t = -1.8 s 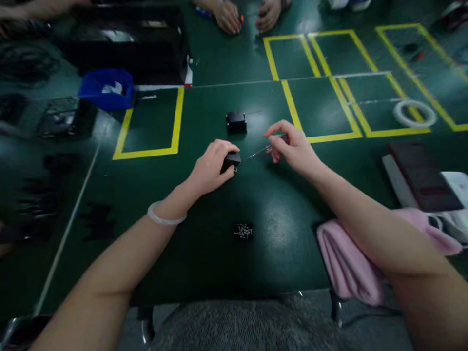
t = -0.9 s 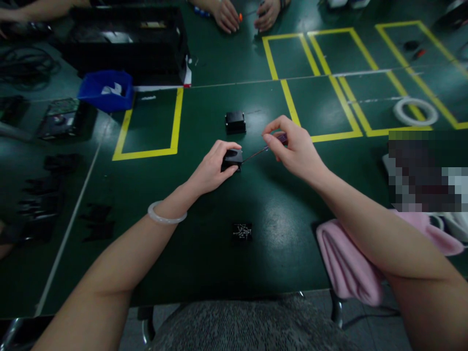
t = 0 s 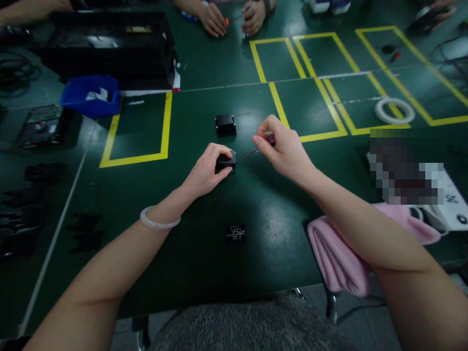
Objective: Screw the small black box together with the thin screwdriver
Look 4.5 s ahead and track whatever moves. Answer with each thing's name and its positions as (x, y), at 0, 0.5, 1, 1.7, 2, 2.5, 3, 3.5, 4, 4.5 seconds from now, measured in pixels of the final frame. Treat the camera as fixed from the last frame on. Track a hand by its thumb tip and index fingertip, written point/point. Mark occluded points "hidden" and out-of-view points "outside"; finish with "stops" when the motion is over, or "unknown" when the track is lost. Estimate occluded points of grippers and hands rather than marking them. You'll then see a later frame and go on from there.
thin screwdriver: (256, 150) (251, 147) (235, 137) (237, 139) (239, 143) (252, 139) (255, 136) stops
left hand: (228, 168)/(231, 159) (228, 166)/(229, 157) (228, 166)/(229, 158) (231, 164)/(232, 159) (232, 159)/(234, 159) (231, 158)/(232, 161) (233, 160)/(232, 161) (136, 200)/(137, 198) unknown
right hand: (254, 138)/(251, 138) (248, 135)/(249, 140) (234, 135)/(228, 131) (234, 139)/(232, 136) (238, 144)/(234, 141) (252, 129)/(244, 127) (254, 125)/(248, 124) (253, 129)/(252, 127) stops

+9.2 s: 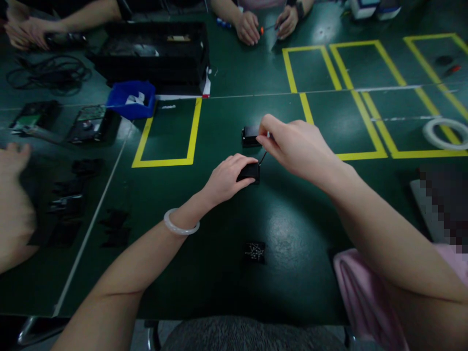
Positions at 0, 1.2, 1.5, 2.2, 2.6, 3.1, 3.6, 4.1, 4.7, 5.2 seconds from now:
thin screwdriver: (266, 151) (266, 153) (265, 153) (265, 152) (267, 152) (271, 148) (280, 157) stops
right hand: (261, 138)/(259, 137) (262, 141)/(260, 137) (261, 140)/(260, 139) (265, 140)/(259, 135) (265, 139)/(259, 133) (267, 135)/(263, 137) (280, 147)/(281, 151) (283, 144)/(286, 151) (284, 145)/(287, 147) (283, 148)/(288, 146)

